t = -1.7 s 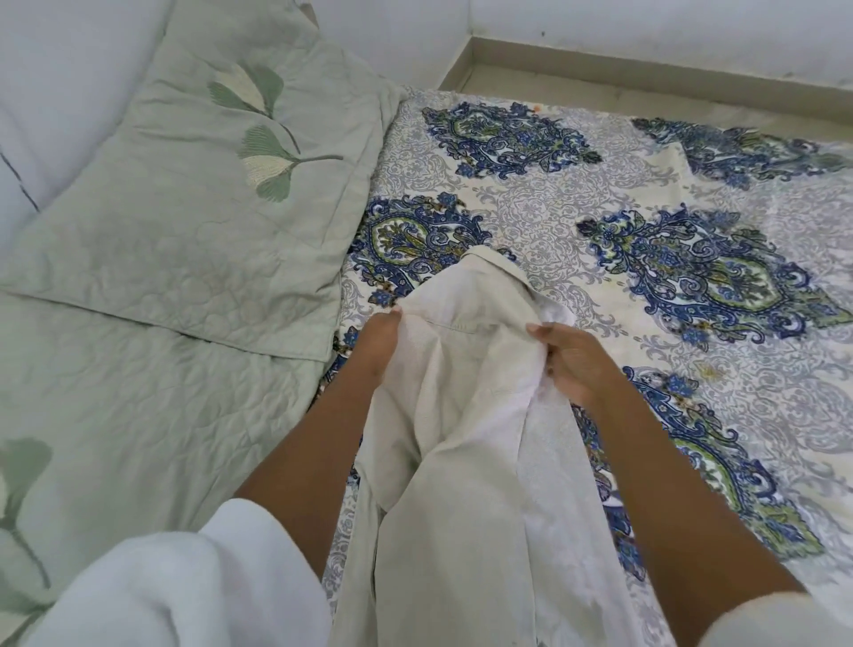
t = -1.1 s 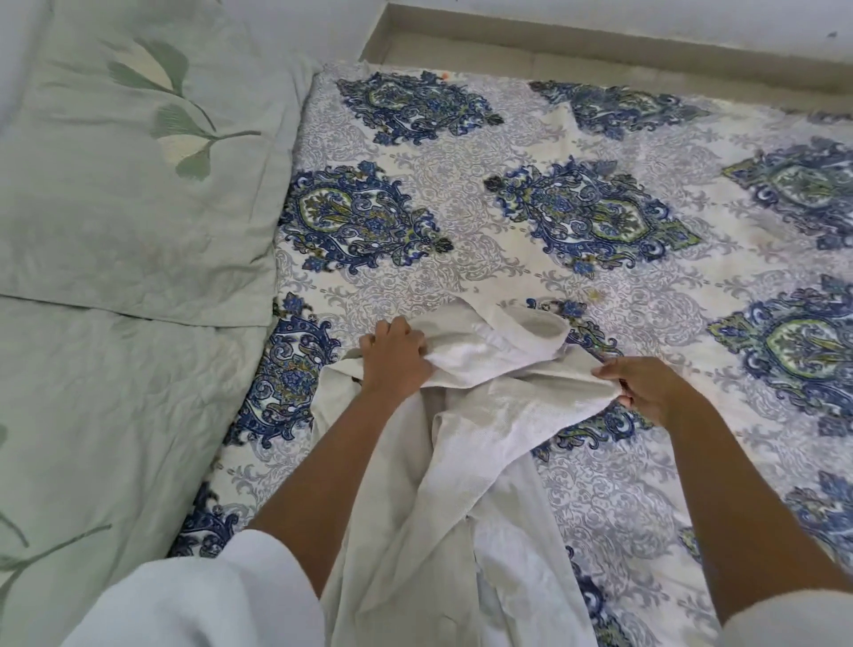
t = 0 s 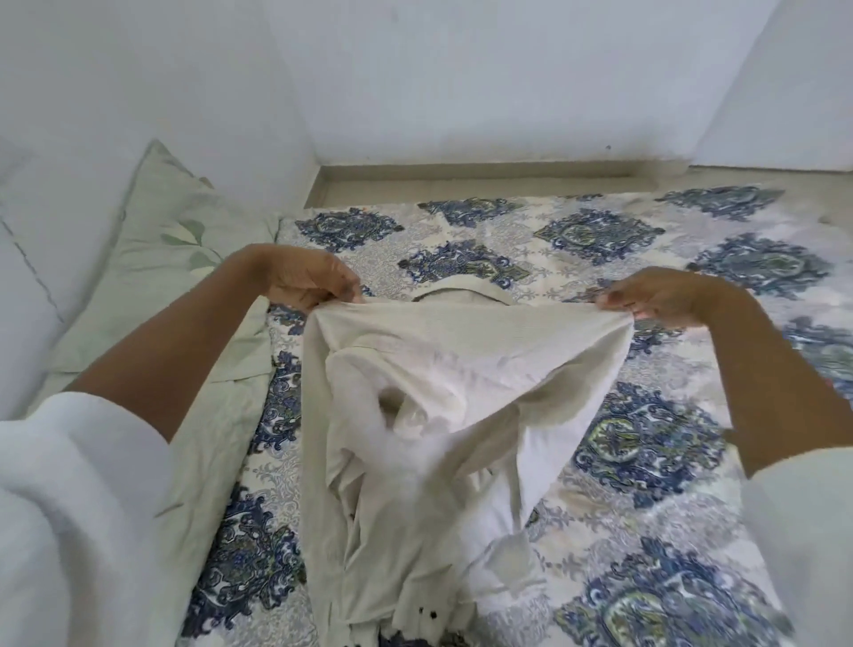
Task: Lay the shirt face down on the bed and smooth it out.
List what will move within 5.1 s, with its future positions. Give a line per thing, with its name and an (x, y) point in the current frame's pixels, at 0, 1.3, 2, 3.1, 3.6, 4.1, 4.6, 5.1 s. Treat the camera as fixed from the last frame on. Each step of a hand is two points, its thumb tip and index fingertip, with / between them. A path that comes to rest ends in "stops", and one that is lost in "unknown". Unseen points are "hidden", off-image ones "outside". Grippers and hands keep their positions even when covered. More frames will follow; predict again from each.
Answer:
off-white long-sleeved shirt: (433, 447) outside (777, 560) (615, 380) (559, 361) stops
left hand: (359, 314)/(360, 314) (663, 334)/(679, 343) (616, 275)/(612, 262) (478, 235)/(483, 239) (456, 275)/(455, 273) (495, 286)/(493, 292) (497, 290)/(490, 275) (522, 263)/(513, 274)
right hand: (593, 311)/(585, 310) outside outside (750, 237)/(752, 236) (644, 271)/(637, 269) (600, 281)/(596, 282) (609, 284)/(607, 287) (579, 267)/(575, 276)

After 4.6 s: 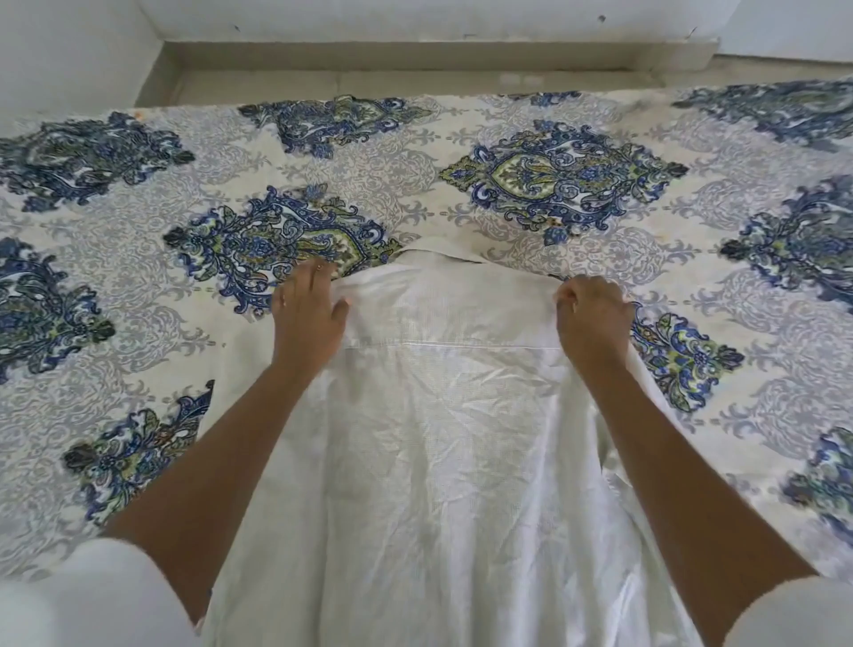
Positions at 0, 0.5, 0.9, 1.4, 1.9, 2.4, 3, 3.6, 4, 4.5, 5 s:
off-white long-sleeved shirt: (446, 474) (448, 469) (443, 466) (442, 461) (447, 489) (467, 527) (462, 557) (484, 579) (504, 600) (494, 594) (521, 592)
left hand: (342, 302)/(330, 270) (390, 246)/(381, 266) (393, 269)/(393, 276) (336, 277)/(340, 270) (477, 407)/(478, 379) (599, 436)/(602, 387) (623, 543)/(635, 495) (670, 554)/(662, 548) (701, 550)/(712, 575) (691, 521)/(665, 507) (700, 508)/(702, 524)
right hand: (567, 295)/(563, 296) (512, 254)/(505, 270) (494, 281)/(508, 289) (526, 276)/(529, 275) (688, 426)/(682, 404) outside (688, 626)/(701, 592) outside outside outside outside

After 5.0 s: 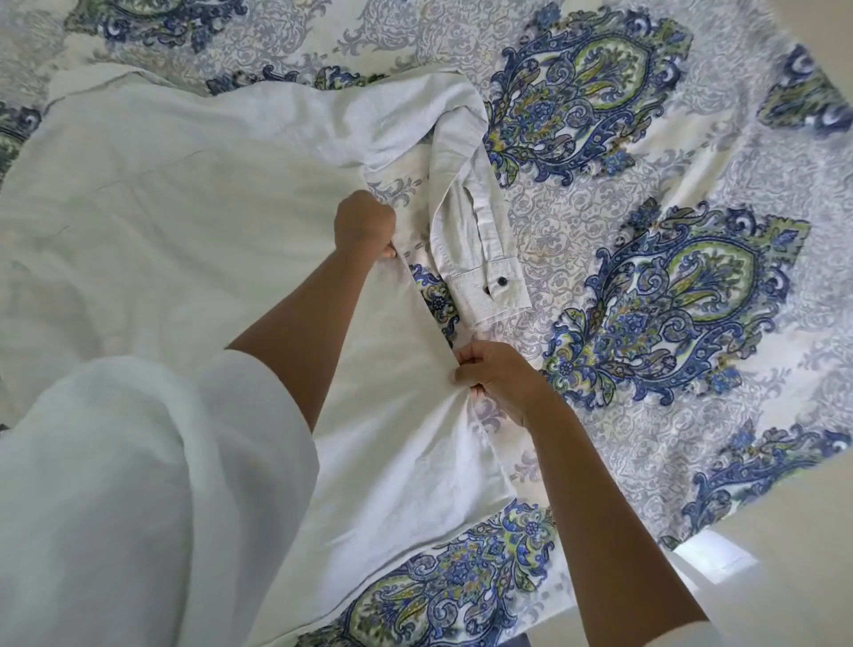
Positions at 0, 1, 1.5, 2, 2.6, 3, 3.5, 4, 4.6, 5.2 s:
off-white long-sleeved shirt: (233, 327) (212, 360) (202, 384) (221, 364) (168, 332) (228, 316) (265, 299) (275, 296) (277, 299) (304, 306)
left hand: (376, 214)/(385, 226) (402, 358)/(426, 323) (273, 454)/(291, 443) (9, 541)/(26, 539) outside outside outside outside/(3, 204) outside (69, 255)/(31, 219)
right hand: (453, 383)/(449, 371) (516, 459)/(519, 443) (385, 478)/(365, 482) (177, 460)/(152, 456) (105, 353)/(100, 337) (113, 341)/(110, 330) (69, 253)/(58, 265) (115, 215)/(108, 202) (81, 180)/(77, 164) (134, 220)/(137, 195)

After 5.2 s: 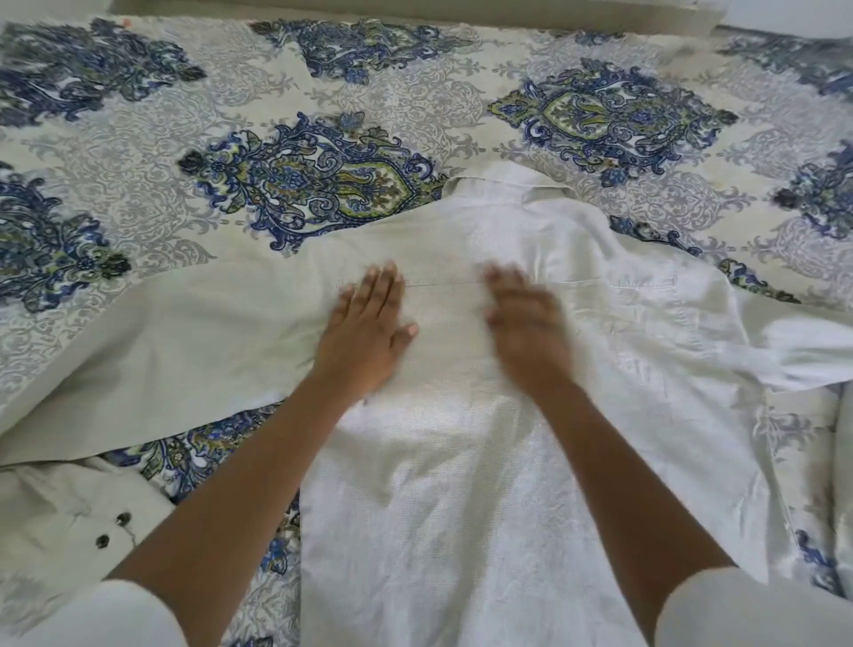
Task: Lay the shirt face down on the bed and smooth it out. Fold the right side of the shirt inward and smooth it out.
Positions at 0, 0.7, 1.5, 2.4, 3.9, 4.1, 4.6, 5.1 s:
off-white long-sleeved shirt: (526, 440) (526, 440) (554, 459) (555, 446) (567, 451) (571, 464) (565, 476) (567, 473)
left hand: (406, 316)/(390, 264) (466, 450)/(445, 387) (311, 433)/(312, 428) (304, 411)/(296, 412) outside/(348, 645) outside outside outside
right hand: (487, 314)/(487, 284) (481, 449)/(482, 404) (472, 495)/(470, 443) (339, 455)/(323, 405) outside/(427, 593) outside/(501, 646) outside outside

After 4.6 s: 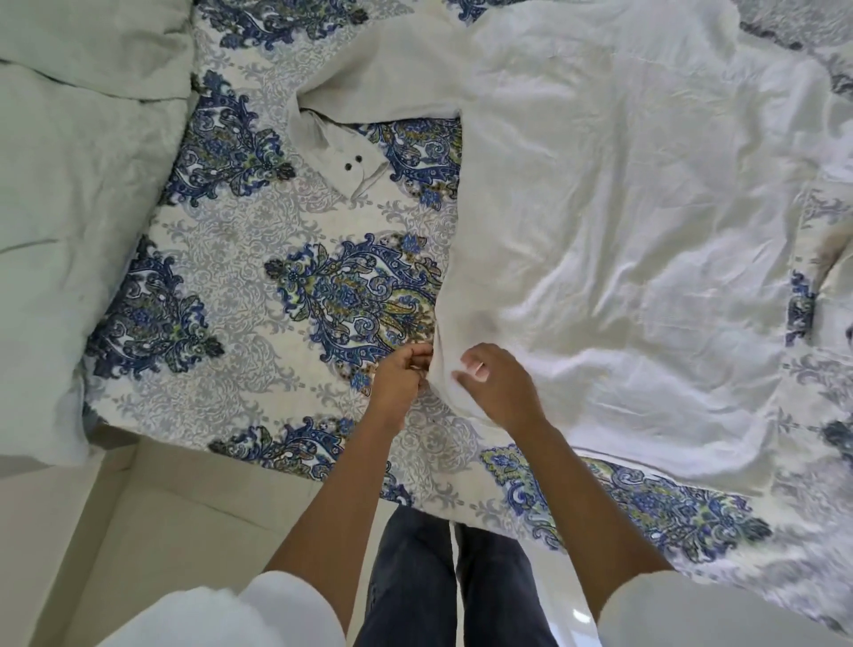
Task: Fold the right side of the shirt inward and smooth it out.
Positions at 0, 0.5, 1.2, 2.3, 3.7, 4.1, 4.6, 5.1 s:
left hand: (423, 381)/(438, 353) (440, 384)/(430, 352) (403, 390)/(413, 391) (440, 228)/(447, 207) (420, 364)/(426, 360) (400, 382)/(404, 382) (450, 440)/(478, 417) (512, 449)/(534, 431)
right hand: (454, 372)/(463, 363) (470, 387)/(468, 386) (467, 434)/(457, 416) (502, 276)/(506, 278) (541, 386)/(533, 378) (553, 404)/(548, 394) (610, 444)/(603, 460) (739, 474)/(733, 478)

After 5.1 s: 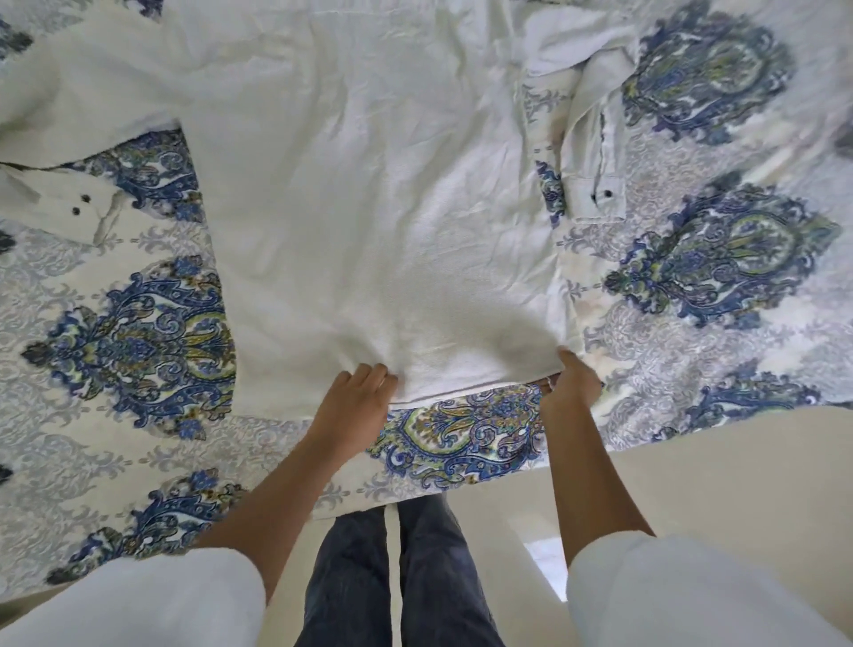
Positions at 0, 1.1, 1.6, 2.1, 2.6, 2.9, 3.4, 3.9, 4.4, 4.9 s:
off-white long-sleeved shirt: (373, 173) (383, 170) (382, 157) (382, 151) (388, 161) (387, 166) (393, 182) (393, 182) (374, 172) (379, 175)
left hand: (368, 421)/(380, 394) (512, 199)/(523, 192) (524, 138)/(513, 131) (518, 114)/(490, 107) (530, 81)/(522, 82) (520, 107)/(525, 116) (412, 279)/(391, 251) (248, 310)/(224, 307) (248, 326)/(246, 335) (283, 222)/(263, 188)
right hand: (554, 348)/(554, 353) (566, 323)/(569, 329) (569, 320)/(570, 329) (579, 314)/(581, 323) (572, 293)/(571, 300) (574, 291)/(570, 295) (557, 312)/(576, 294) (429, 261)/(444, 236) (370, 265)/(374, 236) (296, 240)/(293, 212)

